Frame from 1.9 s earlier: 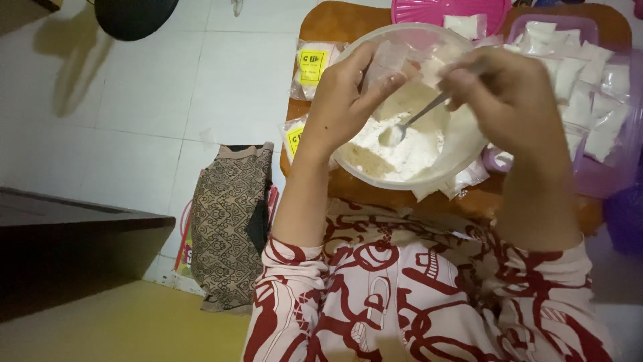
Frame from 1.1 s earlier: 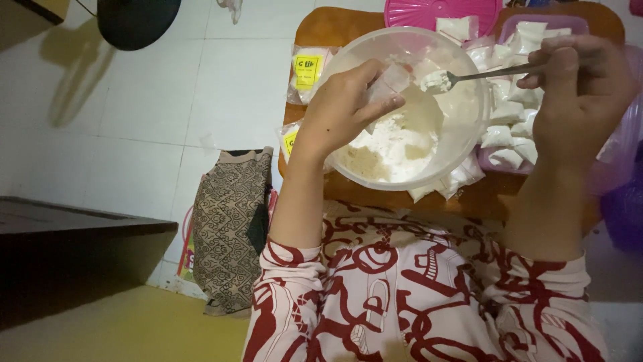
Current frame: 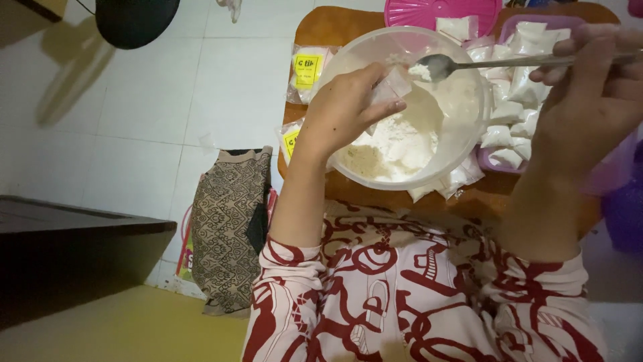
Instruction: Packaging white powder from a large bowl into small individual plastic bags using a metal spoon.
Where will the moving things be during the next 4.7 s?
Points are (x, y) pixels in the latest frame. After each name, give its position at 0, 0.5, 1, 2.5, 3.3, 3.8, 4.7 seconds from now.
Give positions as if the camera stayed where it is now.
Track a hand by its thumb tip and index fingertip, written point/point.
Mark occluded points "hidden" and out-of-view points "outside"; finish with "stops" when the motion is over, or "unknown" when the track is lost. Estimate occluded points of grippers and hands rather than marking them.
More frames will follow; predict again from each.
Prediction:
long metal spoon: (517, 62) (460, 96) (501, 67) (459, 73) (523, 59) (515, 57) (438, 91)
small clear plastic zip bag: (390, 88) (386, 83) (389, 71) (376, 66) (394, 87) (393, 88) (385, 82)
left hand: (400, 108)/(387, 74) (401, 94)/(384, 80) (401, 90)/(385, 61) (389, 79)/(380, 48) (396, 109)/(393, 74) (397, 110)/(392, 77) (403, 102)/(384, 63)
right hand: (606, 40)/(589, 34) (498, 103)/(505, 105) (553, 61)/(545, 67) (490, 42)/(484, 37) (592, 30)/(588, 30) (596, 24)/(586, 18) (457, 95)/(467, 93)

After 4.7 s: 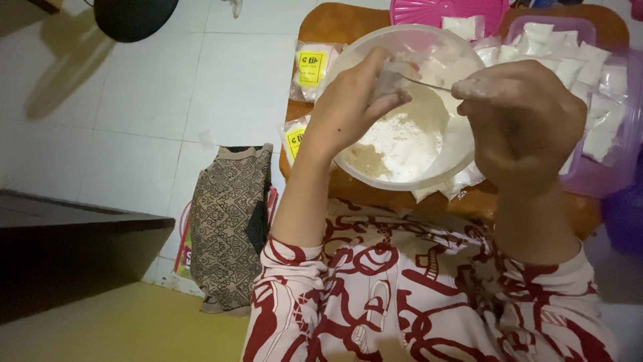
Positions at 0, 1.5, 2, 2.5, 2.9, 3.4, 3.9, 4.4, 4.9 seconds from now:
long metal spoon: (444, 89) (412, 85) (392, 117) (445, 78) (510, 64) (521, 60) (493, 66) (465, 101) (468, 85)
small clear plastic zip bag: (389, 80) (377, 58) (379, 59) (380, 59) (390, 70) (397, 83) (398, 86) (392, 78) (386, 63)
left hand: (407, 101)/(389, 61) (395, 71)/(383, 50) (398, 71)/(382, 52) (399, 73)/(387, 47) (404, 85)/(390, 55) (404, 103)/(389, 70) (407, 108)/(399, 69) (406, 94)/(389, 78) (392, 74)/(385, 75)
right hand: (463, 94)/(473, 92) (423, 80)/(419, 73) (392, 107)/(392, 103) (465, 48)/(463, 45) (568, 30)/(572, 24) (605, 21)/(598, 20) (551, 30)/(553, 29) (483, 102)/(490, 117) (478, 61)/(481, 63)

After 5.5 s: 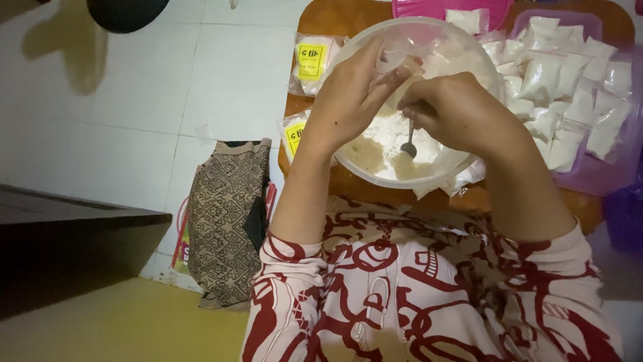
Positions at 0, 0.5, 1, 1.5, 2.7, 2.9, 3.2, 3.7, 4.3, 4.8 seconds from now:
long metal spoon: (411, 127) (425, 108) (514, 68) (526, 59) (449, 95) (463, 97) (515, 70) (438, 77) (415, 135) (443, 97)
small clear plastic zip bag: (391, 58) (390, 58) (394, 67) (397, 69) (402, 77) (399, 76) (399, 70) (394, 62) stops
left hand: (406, 72)/(392, 41) (407, 72)/(393, 46) (411, 82)/(388, 68) (410, 88)/(389, 66) (412, 101)/(405, 65) (414, 98)/(393, 72) (409, 92)/(391, 69) (405, 74)/(406, 52) (411, 85)/(394, 42) (412, 82)/(393, 41)
right hand: (416, 118)/(407, 107) (439, 74)/(435, 72) (582, 32)/(581, 25) (593, 32)/(599, 24) (464, 100)/(465, 95) (483, 102)/(493, 111) (566, 155)/(588, 135) (446, 67)/(442, 62) (415, 118)/(407, 111) (477, 46)/(465, 47)

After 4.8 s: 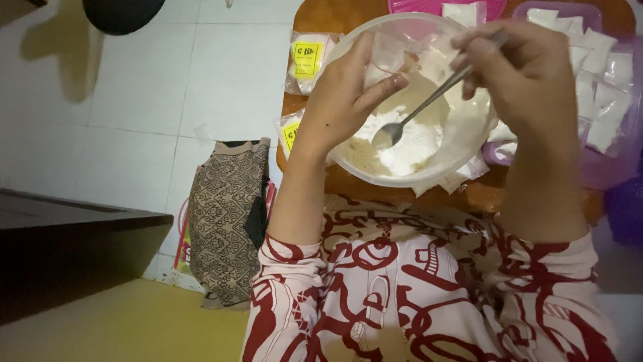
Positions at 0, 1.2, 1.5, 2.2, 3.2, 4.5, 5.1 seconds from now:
long metal spoon: (438, 94) (473, 72) (467, 91) (453, 79) (417, 85) (501, 50) (496, 42)
small clear plastic zip bag: (385, 60) (394, 78) (390, 72) (372, 47) (372, 49) (379, 56) (391, 71)
left hand: (406, 80)/(387, 39) (406, 100)/(390, 69) (406, 90)/(391, 69) (384, 56)/(377, 51) (394, 60)/(374, 46) (399, 71)/(383, 45) (403, 92)/(388, 60)
right hand: (472, 42)/(459, 43) (507, 51)/(498, 60) (503, 100)/(506, 100) (467, 57)/(459, 58) (441, 52)/(430, 51) (587, 6)/(577, 9) (586, 6)/(575, 9)

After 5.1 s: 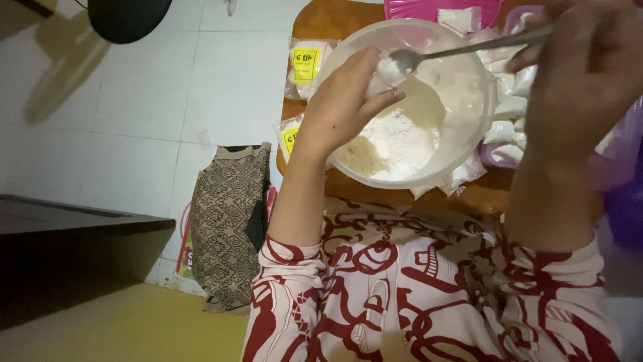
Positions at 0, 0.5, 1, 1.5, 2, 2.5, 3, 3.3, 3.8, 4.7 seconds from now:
long metal spoon: (490, 44) (480, 84) (430, 63) (401, 125) (448, 71) (517, 57) (522, 56) (523, 55) (526, 44) (431, 94)
small clear plastic zip bag: (388, 73) (380, 63) (368, 51) (366, 54) (365, 55) (368, 58) (373, 63) (375, 66) (384, 72) (376, 71)
left hand: (400, 95)/(384, 63) (396, 79)/(385, 56) (378, 60)/(379, 48) (385, 65)/(373, 50) (381, 65)/(369, 42) (385, 68)/(372, 51) (396, 77)/(380, 52) (397, 79)/(379, 51) (401, 93)/(377, 71) (398, 89)/(379, 51)
right hand: (577, 7)/(567, 11) (552, 135)/(545, 108) (439, 49)/(433, 40) (396, 106)/(396, 106) (473, 27)/(465, 25) (576, 29)/(577, 19) (590, 24)/(589, 23) (600, 19)/(593, 19) (630, 21)/(619, 10) (450, 117)/(448, 110)

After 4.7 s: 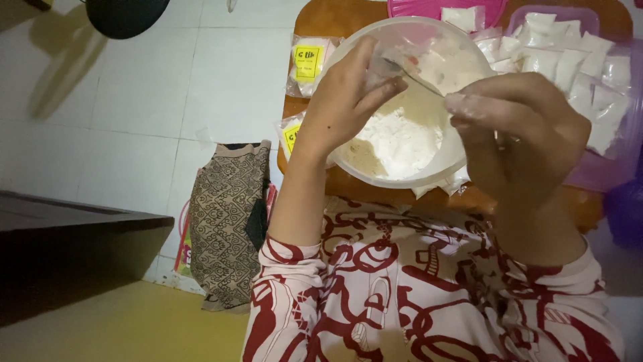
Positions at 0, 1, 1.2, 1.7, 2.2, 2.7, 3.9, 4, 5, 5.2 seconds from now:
long metal spoon: (436, 92) (412, 94) (394, 124) (425, 95) (521, 58) (528, 61) (528, 67) (528, 68) (532, 63) (533, 62)
small clear plastic zip bag: (380, 68) (359, 49) (364, 54) (365, 54) (372, 59) (375, 59) (377, 63) stops
left hand: (401, 87)/(383, 48) (373, 54)/(374, 45) (385, 64)/(372, 44) (391, 67)/(373, 47) (397, 74)/(373, 51) (401, 79)/(381, 45) (401, 85)/(385, 43) stops
right hand: (455, 115)/(454, 107) (422, 78)/(418, 86) (396, 110)/(398, 117) (458, 54)/(443, 68) (594, 31)/(593, 32) (604, 36)/(592, 38) (609, 43)/(595, 46) (609, 43)/(596, 47) (597, 44)/(593, 36) (620, 36)/(596, 38)

